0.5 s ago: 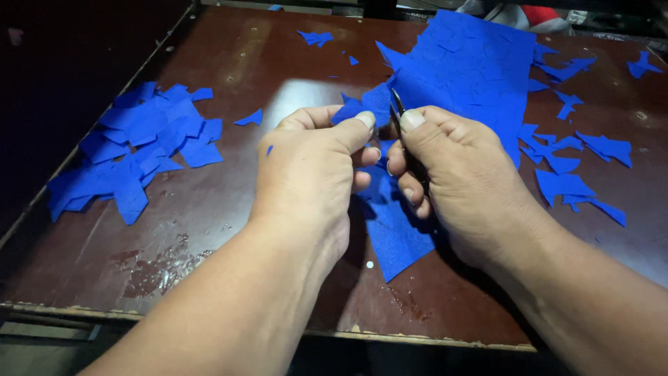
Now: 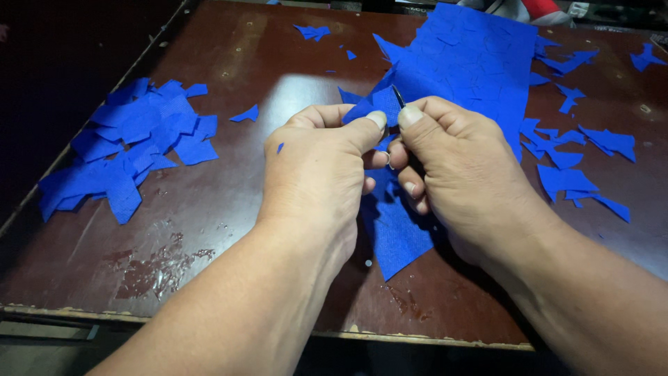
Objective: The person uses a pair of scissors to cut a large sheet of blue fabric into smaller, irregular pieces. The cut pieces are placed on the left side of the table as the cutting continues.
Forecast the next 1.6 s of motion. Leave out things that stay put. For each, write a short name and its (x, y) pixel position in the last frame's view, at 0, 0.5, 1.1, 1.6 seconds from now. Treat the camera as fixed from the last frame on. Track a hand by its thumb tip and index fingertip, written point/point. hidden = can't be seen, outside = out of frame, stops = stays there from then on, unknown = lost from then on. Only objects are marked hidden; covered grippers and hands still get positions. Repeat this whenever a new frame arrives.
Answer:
small black scissors: (407, 131) (409, 131) (415, 132) (421, 133)
small blue fabric piece: (376, 106) (377, 106) (294, 80) hidden
left hand: (384, 114)/(365, 113) (384, 116)/(364, 117) (297, 95)/(291, 81) (247, 134)/(256, 94)
right hand: (401, 108)/(395, 148) (411, 102)/(398, 153) (420, 103)/(391, 123) (425, 105)/(398, 124)

